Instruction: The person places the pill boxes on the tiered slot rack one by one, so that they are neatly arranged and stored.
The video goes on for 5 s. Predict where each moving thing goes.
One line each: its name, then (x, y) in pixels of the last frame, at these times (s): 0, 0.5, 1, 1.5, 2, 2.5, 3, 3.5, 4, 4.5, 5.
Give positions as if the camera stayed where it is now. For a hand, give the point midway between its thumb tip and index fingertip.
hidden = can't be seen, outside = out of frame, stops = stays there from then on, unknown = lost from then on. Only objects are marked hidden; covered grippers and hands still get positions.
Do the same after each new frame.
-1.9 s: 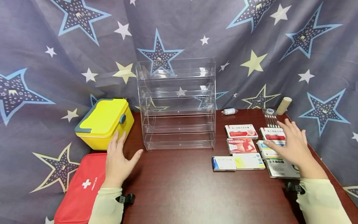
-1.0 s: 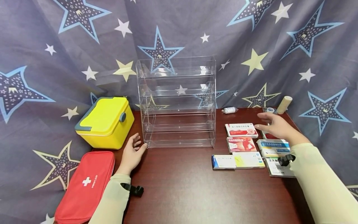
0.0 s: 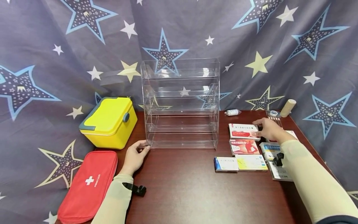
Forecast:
white and red pill box: (244, 131) (244, 128) (248, 100) (235, 71) (204, 60) (183, 55) (169, 61) (161, 67) stops
right hand: (247, 128) (250, 124) (260, 100) (249, 71) (216, 57) (194, 51) (180, 55) (176, 61) (177, 57) (219, 77) (262, 109)

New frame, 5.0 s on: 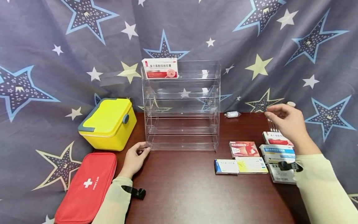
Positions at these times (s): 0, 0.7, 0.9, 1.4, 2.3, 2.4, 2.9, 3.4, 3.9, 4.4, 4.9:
white and red pill box: (279, 139) (279, 139) (279, 139) (283, 139) (283, 140) (283, 140) (284, 139) (290, 131) (286, 105) (263, 79) (232, 54)
right hand: (262, 111) (286, 133) (288, 134) (287, 135) (288, 137) (288, 137) (290, 137) (300, 131) (300, 107) (280, 80) (247, 55)

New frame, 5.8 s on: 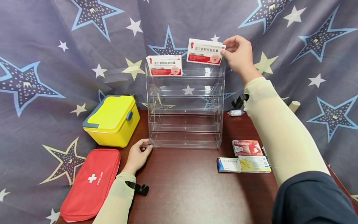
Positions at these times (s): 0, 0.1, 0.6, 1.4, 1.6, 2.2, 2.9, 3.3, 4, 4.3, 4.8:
white and red pill box: (206, 52) (206, 57) (203, 65) stops
red pill box: (247, 147) (247, 147) (247, 147) (247, 147) (247, 147) (247, 147) (248, 148) (247, 147) (248, 144) (251, 131) (250, 102)
right hand: (218, 49) (218, 51) (216, 57) (229, 63) (237, 83) (244, 130) (248, 143) (248, 145) (252, 140) (257, 128) (261, 100)

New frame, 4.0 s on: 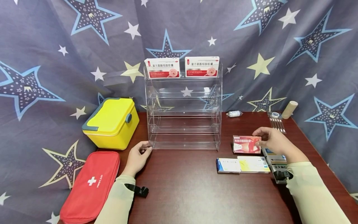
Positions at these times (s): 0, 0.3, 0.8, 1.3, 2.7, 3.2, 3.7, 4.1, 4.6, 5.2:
red pill box: (247, 144) (249, 131) (247, 102) (224, 82) (164, 87) stops
right hand: (251, 140) (255, 128) (258, 100) (233, 78) (170, 82) (168, 83) (175, 82) (189, 90) (221, 109) (272, 136)

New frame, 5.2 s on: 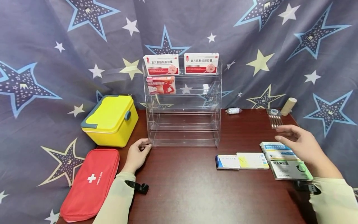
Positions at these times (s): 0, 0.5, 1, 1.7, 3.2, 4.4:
white and blue pill box: (278, 151) (278, 151) (283, 150) (284, 147) (229, 72) (201, 79)
right hand: (272, 133) (284, 144) (285, 146) (291, 140) (243, 70) (211, 71)

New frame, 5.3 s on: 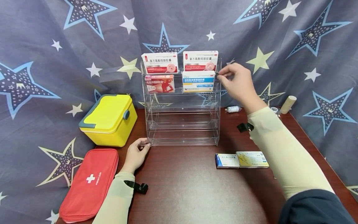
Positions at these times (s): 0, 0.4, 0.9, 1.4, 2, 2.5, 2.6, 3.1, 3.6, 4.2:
white and green pill box: (289, 171) (289, 171) (289, 171) (289, 171) (292, 169) (294, 159) (293, 152) (253, 118) (209, 103) (177, 94)
right hand: (216, 76) (228, 112) (240, 145) (283, 160) (293, 167) (299, 156) (299, 150) (264, 116) (219, 98) (186, 92)

